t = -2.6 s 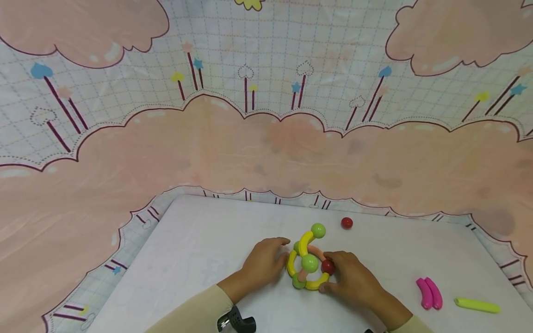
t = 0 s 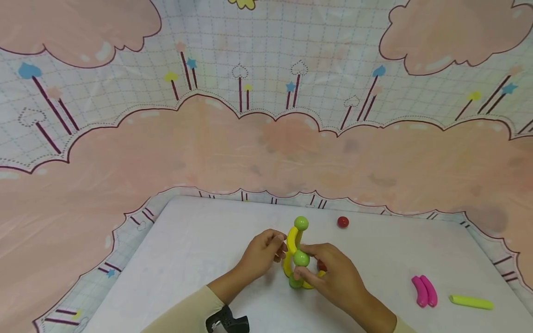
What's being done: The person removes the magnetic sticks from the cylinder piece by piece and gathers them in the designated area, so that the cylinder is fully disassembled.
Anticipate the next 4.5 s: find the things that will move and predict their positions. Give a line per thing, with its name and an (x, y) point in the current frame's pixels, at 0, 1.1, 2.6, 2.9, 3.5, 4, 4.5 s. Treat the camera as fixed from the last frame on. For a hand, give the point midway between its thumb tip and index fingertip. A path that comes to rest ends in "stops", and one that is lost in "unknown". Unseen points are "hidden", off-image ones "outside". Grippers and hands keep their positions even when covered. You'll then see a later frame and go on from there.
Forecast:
left hand: (280, 238) (289, 246) (284, 241) stops
right hand: (292, 261) (294, 262) (299, 227) (293, 226) stops

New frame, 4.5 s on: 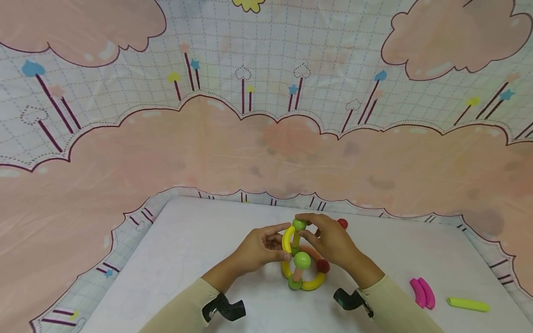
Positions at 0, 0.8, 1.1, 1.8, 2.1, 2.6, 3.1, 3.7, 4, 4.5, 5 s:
yellow curved magnetic stick: (286, 239) (287, 243) (283, 250) (264, 251) (261, 249) (244, 252) (223, 252) (206, 255) (202, 259) stops
left hand: (285, 239) (278, 244) (271, 246) (256, 245) (248, 251) (231, 257) (210, 258) (194, 262) (190, 265) (189, 268) (196, 268)

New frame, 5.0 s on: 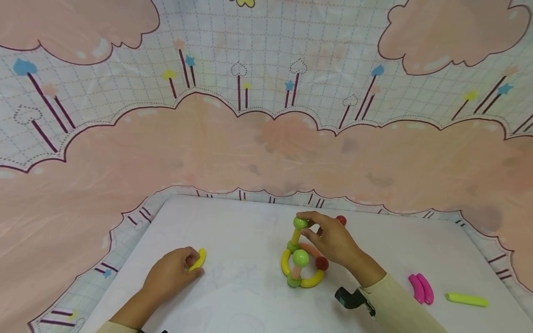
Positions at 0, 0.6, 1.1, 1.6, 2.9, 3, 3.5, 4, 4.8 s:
left hand: (195, 266) (192, 260) (196, 262) (196, 262) (281, 272) (284, 271) (291, 273) (293, 278) (291, 279)
right hand: (294, 225) (294, 225) (294, 225) (294, 225) (307, 244) (305, 248) (294, 263) stops

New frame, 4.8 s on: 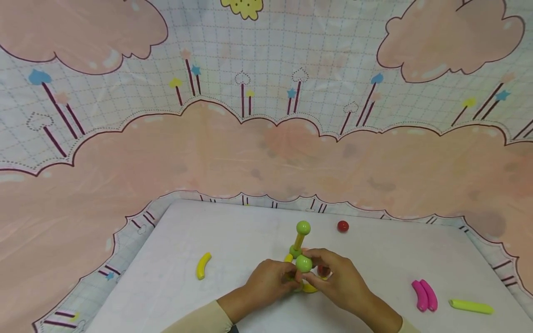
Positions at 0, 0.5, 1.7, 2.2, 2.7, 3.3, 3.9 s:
green magnetic ball: (304, 264) (314, 251) (350, 223) (357, 224) (357, 228) stops
right hand: (297, 265) (307, 253) (345, 223) (352, 225) (353, 229) (353, 229) (346, 219)

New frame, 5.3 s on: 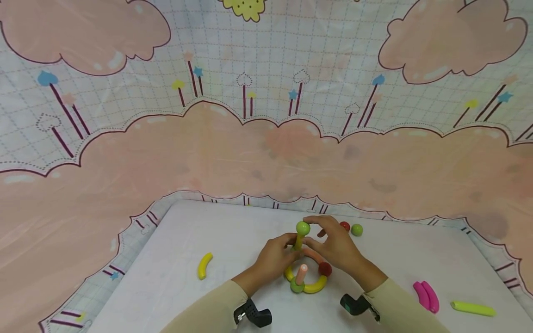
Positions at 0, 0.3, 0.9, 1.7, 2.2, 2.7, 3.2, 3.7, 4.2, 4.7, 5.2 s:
green magnetic ball: (303, 228) (303, 228) (305, 226) (320, 216) (349, 216) (369, 220) (370, 227) (368, 230) stops
left hand: (296, 243) (296, 243) (295, 244) (296, 246) (295, 246) (296, 246) (296, 246) (296, 246) (296, 243) (285, 252) (292, 280)
right hand: (298, 232) (298, 231) (298, 228) (315, 218) (344, 216) (363, 221) (367, 229) (366, 230) (368, 221) (351, 223) (310, 261)

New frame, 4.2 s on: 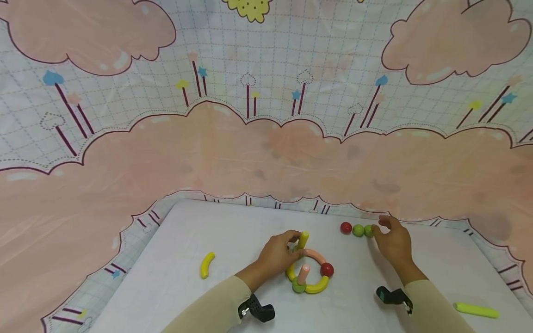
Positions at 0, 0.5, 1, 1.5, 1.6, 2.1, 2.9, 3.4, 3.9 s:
peach straight magnetic stick: (303, 274) (303, 274) (303, 274) (303, 274) (303, 274) (306, 275) (318, 266) (331, 268) (368, 264)
left hand: (298, 243) (287, 253) (294, 281) (297, 286) stops
right hand: (371, 222) (353, 224) (312, 261) (299, 273) (298, 274) (301, 277) (323, 266) (338, 270) (373, 264)

